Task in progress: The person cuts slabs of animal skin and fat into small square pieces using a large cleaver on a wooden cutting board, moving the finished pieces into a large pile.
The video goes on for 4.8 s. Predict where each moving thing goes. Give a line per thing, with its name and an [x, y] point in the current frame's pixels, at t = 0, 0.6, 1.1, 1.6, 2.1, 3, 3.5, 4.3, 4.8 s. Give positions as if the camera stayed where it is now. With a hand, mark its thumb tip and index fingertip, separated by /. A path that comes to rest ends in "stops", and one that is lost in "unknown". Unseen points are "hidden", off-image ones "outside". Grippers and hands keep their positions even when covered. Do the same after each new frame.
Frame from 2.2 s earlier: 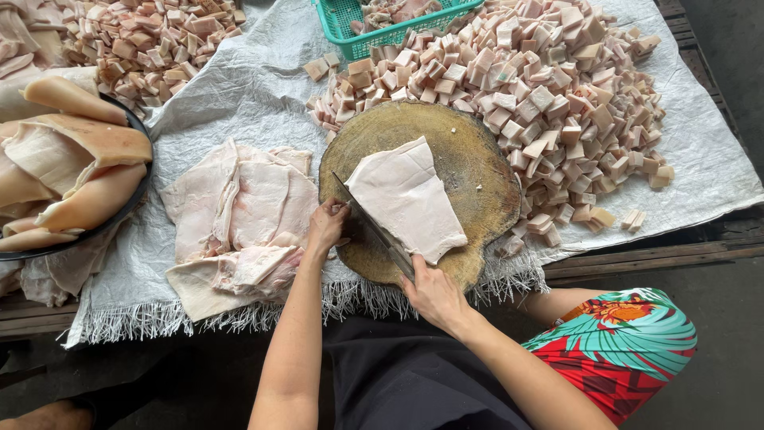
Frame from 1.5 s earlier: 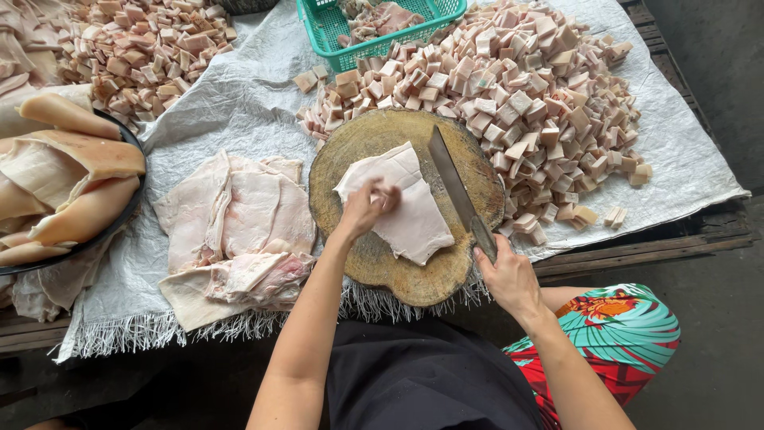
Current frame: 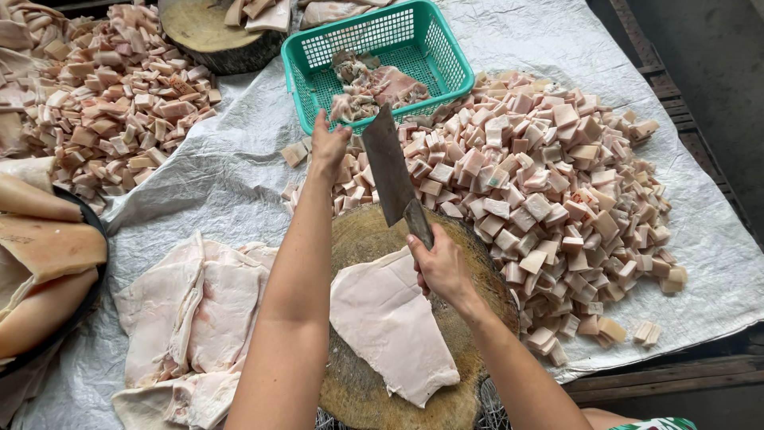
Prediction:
large cleaver: [392, 173] [456, 294] [451, 323] [450, 322] [463, 316] [436, 358] [455, 309] [450, 318] [432, 343]
pale slab of skin: [392, 322] [381, 323] [387, 336] [384, 323] [383, 360] [377, 359] [374, 363] [368, 361] [369, 356]
left hand: [348, 129]/[326, 109] [337, 293]/[322, 295] [341, 337]/[348, 328] [329, 308]/[328, 291] [343, 410]/[356, 383] [341, 364]/[335, 355] [335, 365]/[330, 360] [331, 360]/[329, 354] [329, 357]/[330, 352]
right hand: [411, 237]/[416, 240] [485, 378]/[495, 360] [480, 403]/[493, 384] [477, 402]/[494, 378] [484, 399]/[500, 375] outside outside [470, 396]/[477, 392] [465, 428]/[483, 412]

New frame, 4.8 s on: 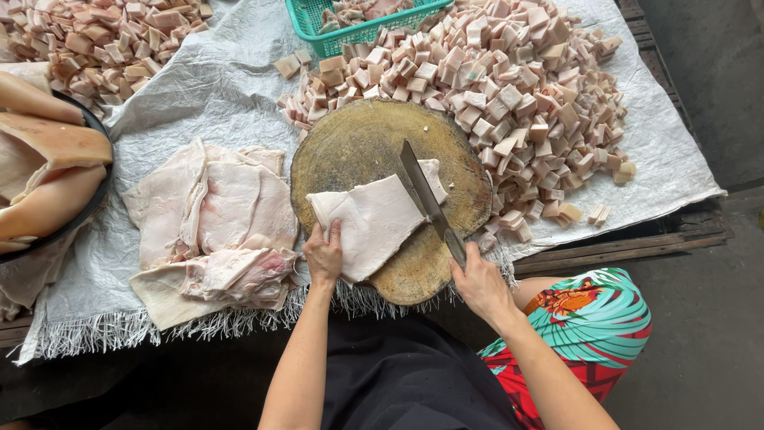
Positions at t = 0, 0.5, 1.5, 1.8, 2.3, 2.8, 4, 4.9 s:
large cleaver: [425, 197] [419, 143] [398, 195] [386, 184] [406, 199] [408, 165] [399, 174] [411, 202]
pale slab of skin: [370, 223] [362, 218] [362, 227] [363, 222] [350, 215] [371, 222] [363, 224] [368, 213]
left hand: [337, 219]/[336, 222] [337, 216]/[336, 218] [341, 212]/[337, 208] [346, 222]/[347, 217] [332, 213]/[328, 207] [353, 208]/[350, 215] [350, 210]/[346, 213] [355, 200]/[349, 200]
right hand: [450, 258]/[465, 250] [453, 239]/[466, 223] [422, 245]/[438, 239] [411, 231]/[422, 229] [433, 253]/[448, 247] [438, 243]/[453, 233] [425, 233]/[436, 228] [440, 263]/[455, 257]

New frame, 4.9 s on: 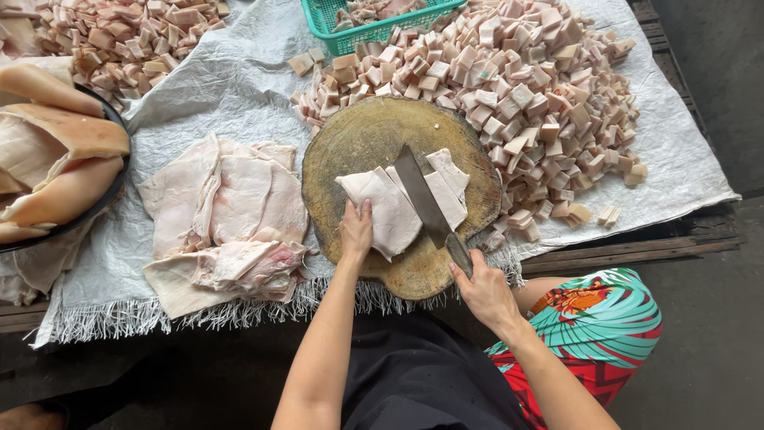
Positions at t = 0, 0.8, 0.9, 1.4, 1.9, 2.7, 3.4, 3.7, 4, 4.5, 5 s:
large cleaver: [425, 203] [386, 132] [408, 117] [380, 175] [399, 171] [414, 225] [391, 130] [375, 210] [364, 188] [369, 150] [389, 232]
pale slab of skin: [384, 211] [381, 210] [380, 210] [373, 211] [374, 222] [369, 216] [377, 225] [372, 222] [369, 210] [370, 221] [369, 241]
left hand: [368, 199]/[362, 199] [364, 200]/[347, 183] [365, 200]/[348, 183] [369, 198]/[358, 178] [350, 219]/[352, 206] [341, 209]/[337, 202] [343, 201]/[334, 185] [359, 214]/[346, 197] [365, 207]/[348, 186] [351, 214]/[350, 198] [362, 243]/[366, 234]
right hand: [452, 264]/[466, 259] [421, 233]/[433, 220] [420, 235]/[430, 220] [406, 227]/[421, 224] [429, 229]/[439, 228] [447, 283]/[460, 279] [419, 249]/[434, 235] [401, 269]/[416, 260] [389, 240]/[402, 237] [393, 208]/[402, 209] [424, 292]/[433, 282]

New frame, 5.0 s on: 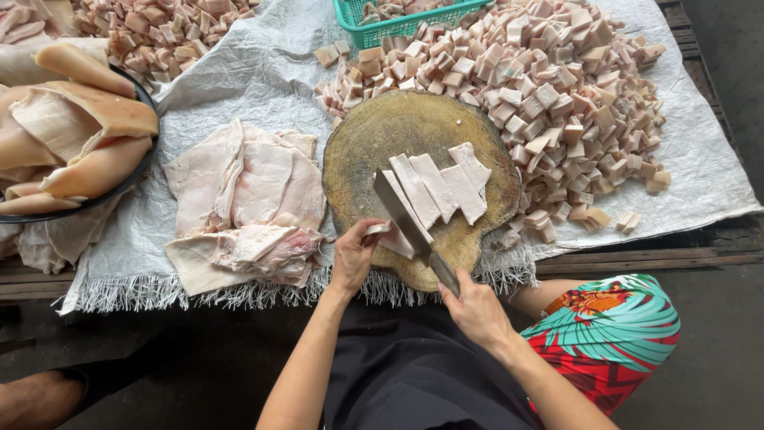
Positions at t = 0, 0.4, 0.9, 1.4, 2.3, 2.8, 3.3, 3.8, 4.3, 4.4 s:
large cleaver: [408, 225] [406, 226] [431, 209] [506, 201] [496, 208] [498, 201] [502, 200] stops
pale slab of skin: [398, 229] [398, 229] [391, 213] [398, 198] [370, 221] [364, 219] [373, 210] [368, 205] stops
short strip of skin: [470, 167] [470, 167] [470, 167] [470, 167] [427, 182] [420, 183] [420, 175] [419, 183] [448, 191] [460, 216]
long strip of skin: [463, 193] [463, 193] [463, 193] [470, 198] [414, 208] [393, 203] [398, 209] [404, 215] hidden hidden
left hand: [380, 234]/[384, 225] [381, 240]/[383, 228] [366, 197]/[358, 176] [476, 215]/[452, 166] [416, 191]/[415, 178] [384, 228]/[345, 197] [442, 199]/[414, 168] [394, 203]/[406, 187] [422, 205]/[439, 203] [424, 205]/[448, 195]
right hand: [441, 286]/[450, 277] [433, 284]/[449, 275] [457, 278]/[459, 277] [505, 265]/[515, 272] [498, 275]/[513, 275] [501, 267]/[516, 265] [501, 270]/[514, 271] [501, 270]/[515, 272] [503, 272]/[516, 268] [502, 273]/[519, 265]

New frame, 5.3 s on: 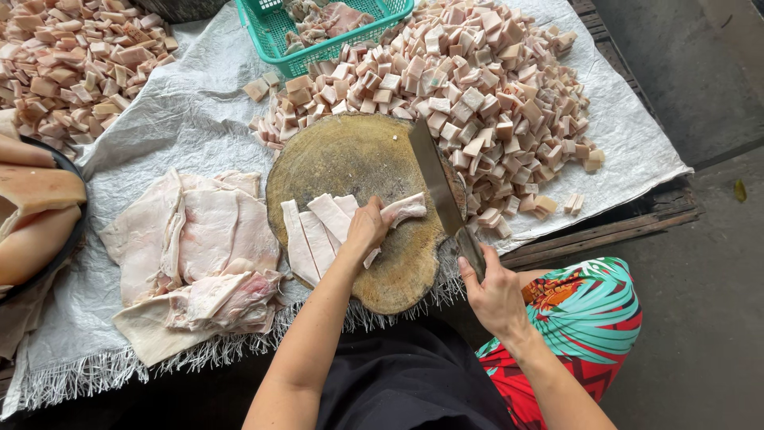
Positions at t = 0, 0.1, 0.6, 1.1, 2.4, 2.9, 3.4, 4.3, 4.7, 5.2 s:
large cleaver: [442, 189] [441, 161] [420, 198] [401, 205] [406, 217] [462, 194] [467, 198] [470, 199] [470, 201] [464, 204]
long strip of skin: hidden hidden hidden hidden [376, 213] [361, 222] [354, 224] stops
small square piece of skin: hidden hidden hidden [417, 187] [417, 187] [417, 187] [416, 175] [400, 138] [398, 145] [398, 145]
pinkish skin offcuts: hidden hidden hidden hidden [424, 200] [424, 200] [424, 200] [424, 200] [420, 199] [417, 230]
left hand: [394, 211]/[381, 209] [394, 212]/[381, 213] [384, 210]/[377, 212] [386, 211]/[382, 212] [365, 214]/[360, 198] [381, 214]/[376, 188] [419, 179]/[410, 185] [418, 166]/[401, 142] [429, 206]/[423, 197] [424, 241]/[415, 227]
right hand: [462, 259]/[472, 245] [461, 252]/[474, 233] [442, 258]/[451, 250] [424, 260]/[439, 250] [437, 277]/[452, 256] [471, 261]/[482, 250] [472, 261]/[481, 259] stops

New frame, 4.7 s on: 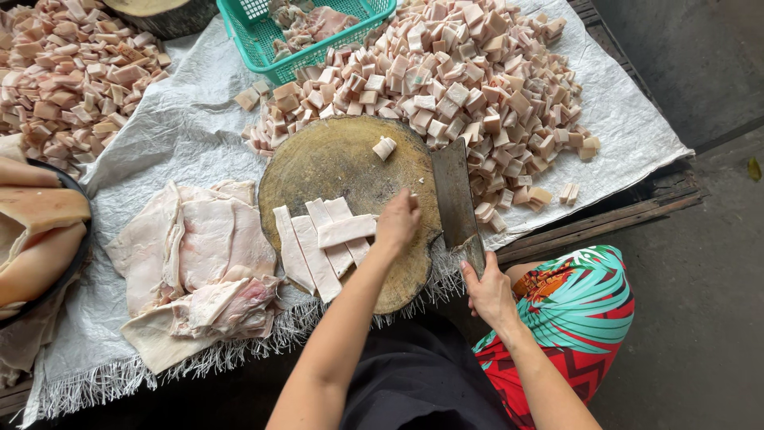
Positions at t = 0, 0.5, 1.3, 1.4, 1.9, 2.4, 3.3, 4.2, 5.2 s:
large cleaver: [456, 201] [450, 205] [370, 230] [370, 228] [373, 220] [434, 209] [437, 206] [413, 167] [405, 212]
long strip of skin: [347, 229] [347, 229] [347, 229] [347, 229] [347, 229] [347, 229] [356, 229] [392, 207] [385, 211]
pinkish skin offcuts: [409, 201] [408, 232] hidden hidden hidden hidden hidden hidden hidden
left hand: [419, 207]/[412, 198] [415, 242]/[406, 229] [313, 292]/[314, 288] [287, 296]/[283, 283] [271, 299]/[272, 280] [309, 308]/[300, 307] [349, 238]/[331, 229] [375, 212]/[369, 207] [376, 207]/[371, 204]
right hand: [462, 263]/[473, 258] [460, 262]/[472, 257] [401, 284]/[411, 267] [402, 283]/[416, 268] [405, 281]/[414, 273] [449, 271]/[461, 264] [450, 272]/[463, 265] [441, 258]/[456, 239] [434, 269]/[450, 257]

